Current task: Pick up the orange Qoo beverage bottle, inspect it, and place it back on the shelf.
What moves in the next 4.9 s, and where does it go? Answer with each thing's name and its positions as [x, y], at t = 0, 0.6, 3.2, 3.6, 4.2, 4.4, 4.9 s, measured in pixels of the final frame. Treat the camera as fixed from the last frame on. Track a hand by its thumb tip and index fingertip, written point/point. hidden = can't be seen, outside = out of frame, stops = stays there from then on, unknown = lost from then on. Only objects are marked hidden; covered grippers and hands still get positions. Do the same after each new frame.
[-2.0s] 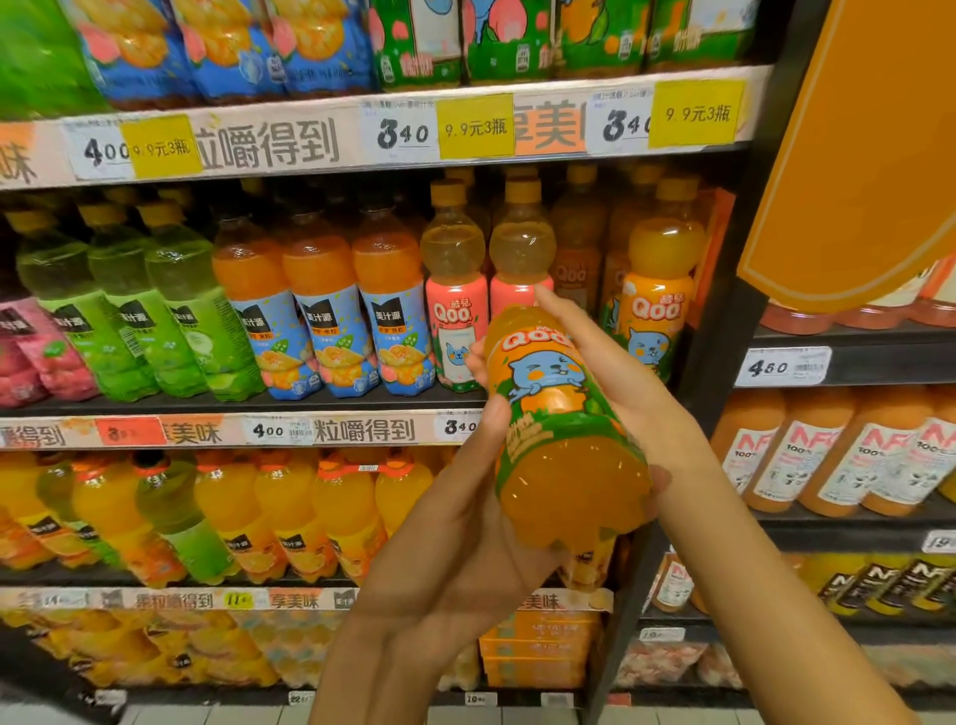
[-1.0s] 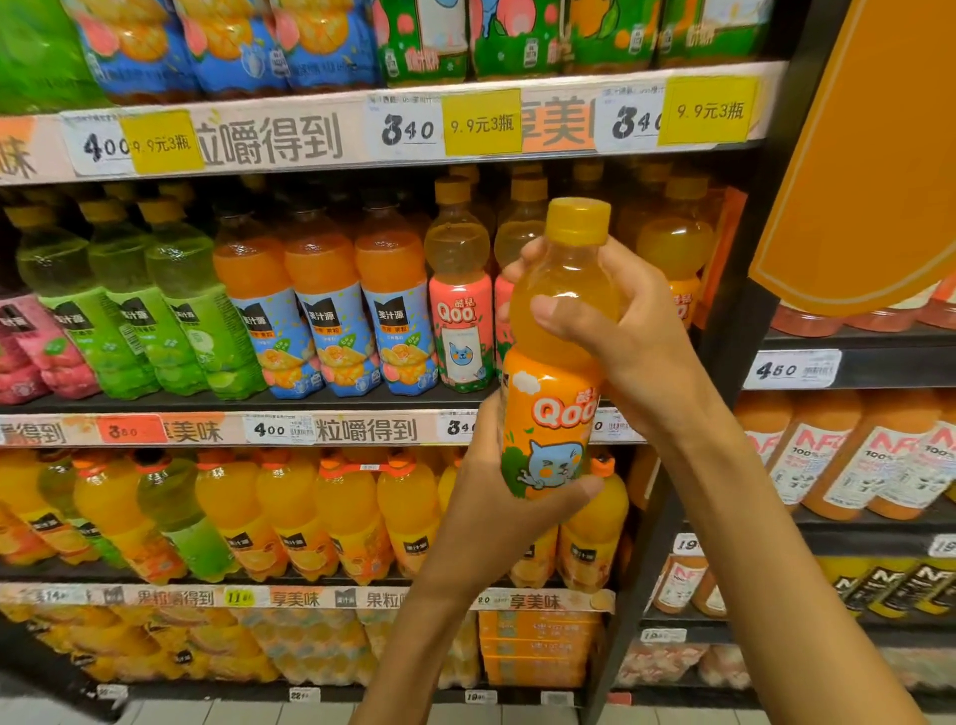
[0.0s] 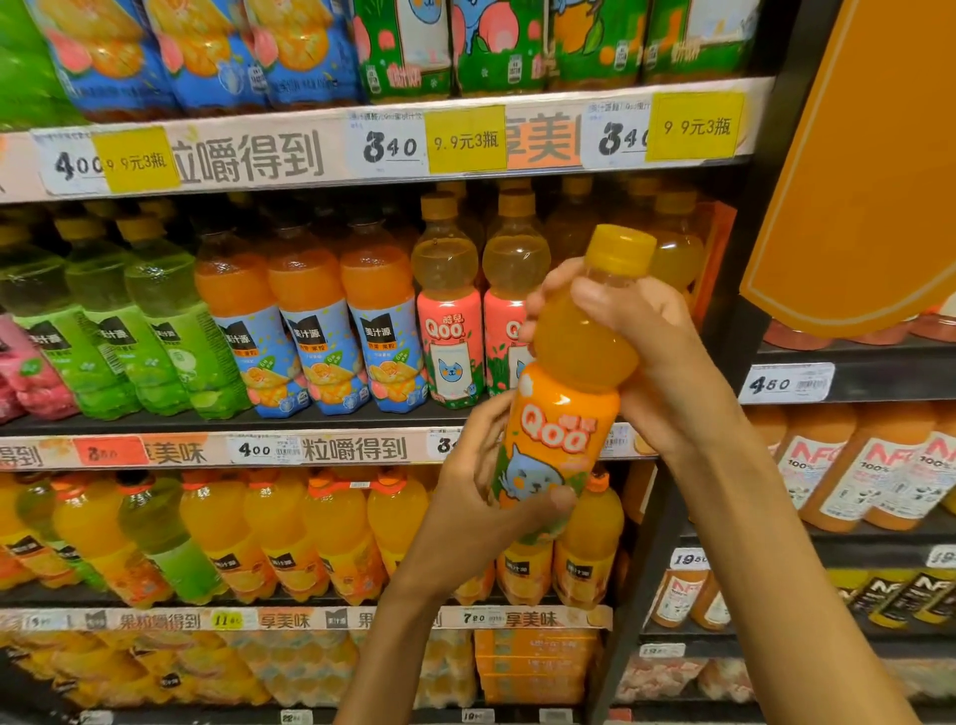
orange Qoo bottle: [571, 389] [548, 389] hidden hidden [540, 409] [537, 391] [536, 376]
left hand: [580, 487]/[542, 384] [515, 420]/[548, 415] unknown
right hand: [559, 302]/[542, 289] [539, 269]/[522, 274] unknown

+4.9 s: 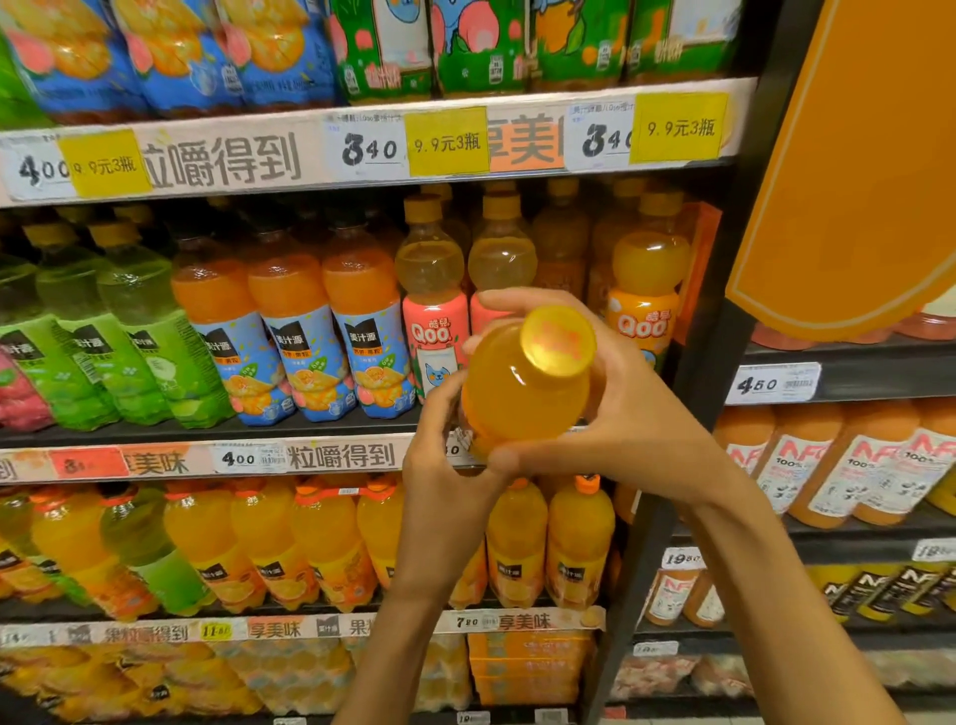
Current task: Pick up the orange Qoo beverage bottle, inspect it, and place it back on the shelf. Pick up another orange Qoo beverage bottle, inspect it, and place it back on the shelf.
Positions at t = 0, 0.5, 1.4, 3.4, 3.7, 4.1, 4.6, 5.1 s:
orange Qoo bottle: [523, 381] [542, 361] [573, 308] [548, 290] stops
orange Qoo bottle: [647, 287] [647, 287] [647, 287] hidden [622, 341] [551, 400] [530, 414] [549, 413]
left hand: [531, 450]/[483, 369] [559, 457]/[513, 385] [584, 418]/[533, 359] unknown
right hand: [486, 452]/[484, 296] [540, 309]/[524, 262] [541, 296]/[599, 239] unknown

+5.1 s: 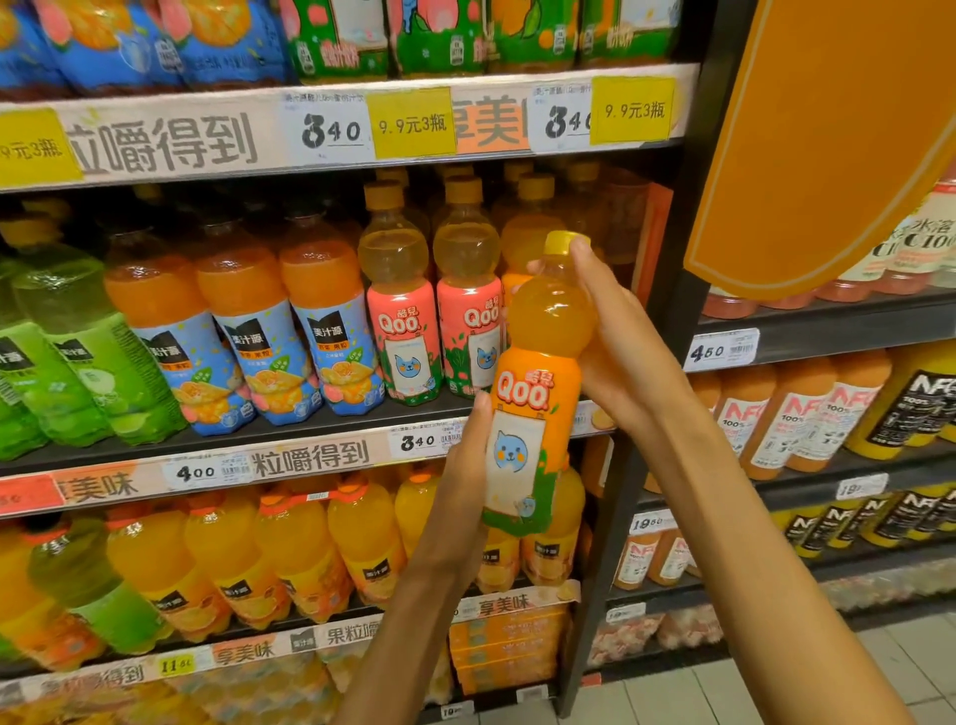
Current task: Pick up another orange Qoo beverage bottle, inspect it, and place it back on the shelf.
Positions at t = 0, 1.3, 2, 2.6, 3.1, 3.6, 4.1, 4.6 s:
orange Qoo bottle: [536, 386] [552, 425] [549, 382] [553, 387] [543, 371] [537, 366] [549, 376] [544, 394]
left hand: [492, 395]/[547, 402] [528, 392]/[613, 432] [573, 474]/[537, 394] [561, 416]/[514, 356] [542, 446]/[506, 396] [493, 406]/[543, 409] [502, 401]/[556, 399] [494, 399]/[583, 428]
right hand: [564, 246]/[524, 269] [535, 301]/[495, 329] [553, 305]/[533, 251] [526, 440]/[517, 378] [538, 286]/[513, 272] [531, 270]/[509, 269] [546, 262]/[518, 256] [542, 263]/[504, 267]

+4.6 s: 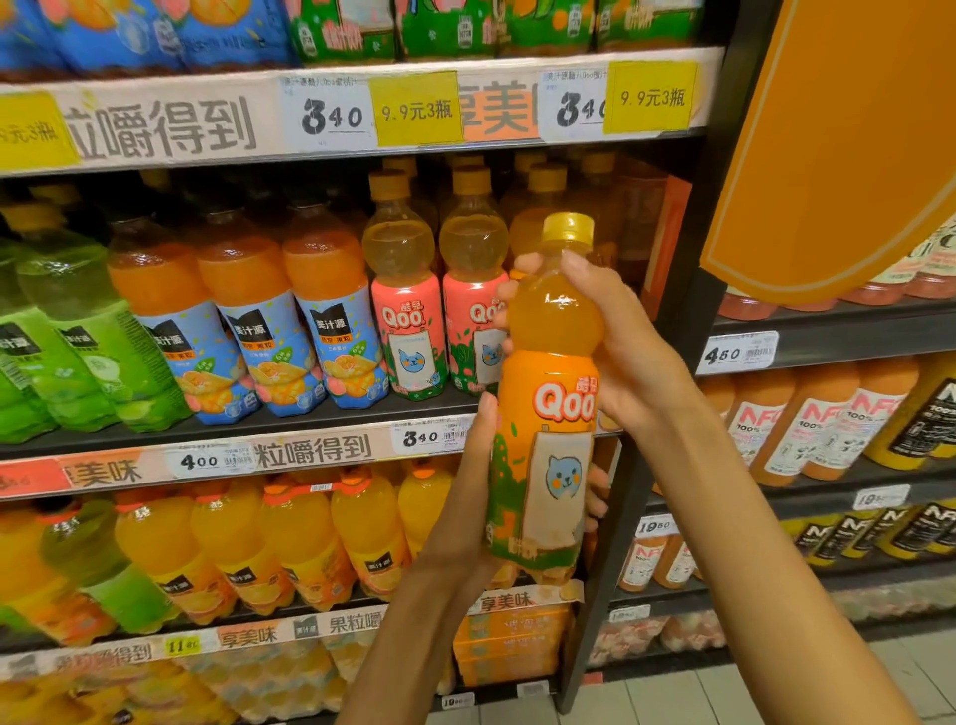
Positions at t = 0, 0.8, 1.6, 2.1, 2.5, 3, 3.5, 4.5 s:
orange Qoo bottle: [548, 396] [540, 399] [581, 321] [595, 304] [596, 292] [605, 272] [594, 259] [594, 259]
left hand: [497, 398]/[589, 432] [494, 396]/[588, 438] [580, 398]/[550, 349] [599, 382]/[549, 331] [611, 388]/[550, 326] [594, 380]/[565, 320] [561, 375]/[542, 331] [563, 385]/[514, 337]
right hand: [551, 258]/[511, 262] [532, 268]/[511, 266] [532, 283]/[570, 247] [562, 231]/[593, 209] [567, 228]/[615, 203] [599, 245]/[651, 201] [591, 269]/[621, 234] [556, 194]/[581, 223]

